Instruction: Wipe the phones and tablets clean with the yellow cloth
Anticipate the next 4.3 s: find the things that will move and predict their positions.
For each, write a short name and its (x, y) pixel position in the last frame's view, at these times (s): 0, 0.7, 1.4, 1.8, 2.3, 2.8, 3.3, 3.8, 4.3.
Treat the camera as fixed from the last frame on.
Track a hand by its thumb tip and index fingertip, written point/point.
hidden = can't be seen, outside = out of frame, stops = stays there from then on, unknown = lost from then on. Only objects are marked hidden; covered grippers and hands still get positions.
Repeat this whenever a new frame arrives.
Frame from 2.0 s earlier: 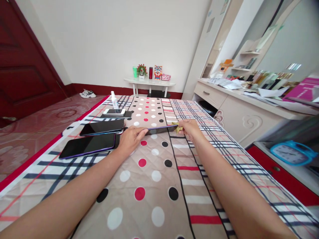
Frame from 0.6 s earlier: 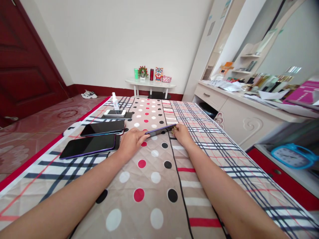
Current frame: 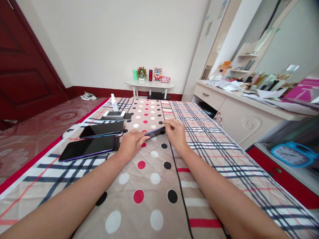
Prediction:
blue-purple gradient phone: (155, 133) (159, 133) (155, 142) (155, 144) (154, 144) (151, 138) (149, 136) (151, 143) (157, 142)
yellow cloth: (170, 129) (166, 127) (161, 126) (165, 128) (162, 131) (165, 131) (163, 134) (166, 130) (165, 129)
left hand: (149, 137)/(148, 136) (148, 142)/(156, 141) (155, 151)/(163, 143) (153, 153)/(159, 135) (152, 150)/(154, 127) (151, 144)/(148, 124) (149, 140)/(146, 124) (146, 156)/(154, 135) (156, 156)/(156, 137)
right hand: (168, 125)/(162, 123) (169, 132)/(165, 130) (166, 130)/(164, 126) (168, 131)/(164, 128) (165, 136)/(161, 136) (167, 135)/(164, 135) (163, 139)/(162, 138) (167, 133)/(166, 132) (166, 135)/(164, 134)

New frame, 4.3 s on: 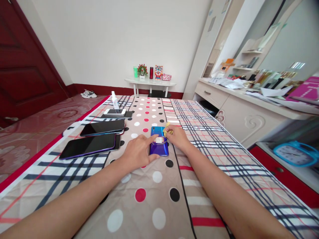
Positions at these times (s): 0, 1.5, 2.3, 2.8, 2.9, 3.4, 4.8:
yellow cloth: (167, 127) (152, 131) (147, 135) (163, 131) (165, 131) (165, 129) (149, 141)
left hand: (158, 155)/(157, 135) (155, 151)/(152, 123) (155, 152)/(149, 123) stops
right hand: (168, 133)/(165, 132) (158, 135)/(150, 136) (150, 144)/(145, 146) (166, 137)/(160, 137) (168, 137)/(162, 137) (169, 135)/(164, 135) (158, 147)/(149, 150)

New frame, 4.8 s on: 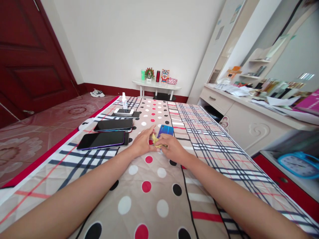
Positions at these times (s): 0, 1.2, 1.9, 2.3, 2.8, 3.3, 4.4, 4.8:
blue-purple gradient phone: (164, 135) (160, 128) (166, 118) (197, 118) (205, 127) (204, 119) stops
yellow cloth: (156, 140) (177, 133) (179, 136) stops
left hand: (160, 150)/(156, 125) (158, 130)/(158, 136) (167, 137)/(168, 135) (170, 139)/(170, 136) (172, 142)/(172, 139) (172, 143)/(174, 142) (105, 149)/(111, 133) (98, 148)/(101, 128)
right hand: (163, 146)/(155, 148) (182, 133)/(179, 133) (174, 129)/(171, 136) (204, 125)/(199, 128) (201, 133)/(210, 131) (202, 124)/(208, 125) (188, 131)/(191, 129) (189, 132)/(190, 129)

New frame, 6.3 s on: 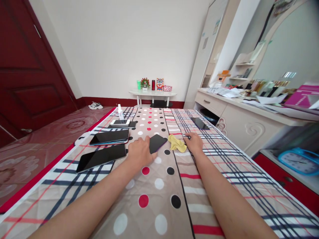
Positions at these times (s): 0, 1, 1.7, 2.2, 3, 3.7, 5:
yellow cloth: (177, 143) (158, 156) (156, 144) (151, 147) (158, 158) (154, 157) (157, 158)
dark phone with purple edges: (154, 144) (160, 148) (160, 153) (159, 154) (160, 148) stops
left hand: (158, 153)/(148, 140) (154, 168)/(154, 147) (155, 167)/(153, 147) (155, 167)/(150, 133) (155, 167)/(153, 139) (154, 166)/(153, 139) (155, 167)/(153, 136)
right hand: (186, 137)/(186, 135) (162, 157)/(158, 157) (159, 145)/(156, 145) (156, 149)/(152, 151) (162, 161)/(160, 162) (157, 160)/(156, 160) (160, 163)/(159, 164)

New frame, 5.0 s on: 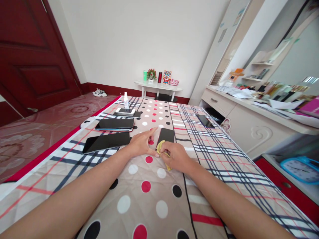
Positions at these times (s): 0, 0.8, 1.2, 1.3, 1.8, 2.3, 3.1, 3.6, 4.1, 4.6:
yellow cloth: (161, 149) (168, 128) (155, 136) (155, 143) (178, 139) (177, 139) (184, 132) (191, 125) (187, 128) (167, 149)
dark phone with purple edges: (166, 139) (165, 140) (164, 140) (163, 138) (165, 140) (165, 137) (174, 141) (177, 139) (172, 139) (159, 131)
left hand: (159, 157)/(158, 127) (159, 155)/(158, 127) (159, 156)/(157, 127) (159, 156)/(157, 127) (167, 156)/(165, 144) (162, 151)/(167, 142) (166, 154)/(176, 145) (173, 150)/(177, 143) (168, 142)/(168, 148) (156, 132)/(157, 138)
right hand: (164, 154)/(162, 155) (172, 127)/(171, 130) (159, 140)/(154, 142) (159, 147)/(154, 149) (179, 139)/(177, 138) (179, 138)/(177, 135) (185, 132)/(181, 130) (190, 124)/(185, 120) (186, 123)/(181, 127) (163, 145)/(164, 150)

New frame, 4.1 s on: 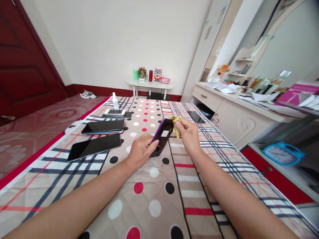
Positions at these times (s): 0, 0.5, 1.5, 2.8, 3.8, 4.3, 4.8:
yellow cloth: (176, 125) (159, 148) (176, 135) (161, 139) (159, 142) (178, 130) (172, 136)
dark phone with purple edges: (162, 137) (149, 130) (158, 138) (161, 142) (162, 142) (167, 139) (163, 145)
left hand: (158, 141)/(159, 146) (146, 131)/(148, 138) (147, 136)/(149, 130) (157, 153)/(151, 141) (157, 153)/(151, 140) (152, 145)/(156, 133) (146, 138)/(154, 140)
right hand: (175, 120)/(171, 124) (154, 144)/(155, 149) (173, 135)/(176, 139) (164, 143)/(160, 143) (165, 144)/(159, 143) (179, 131)/(177, 130) (172, 131)/(172, 136)

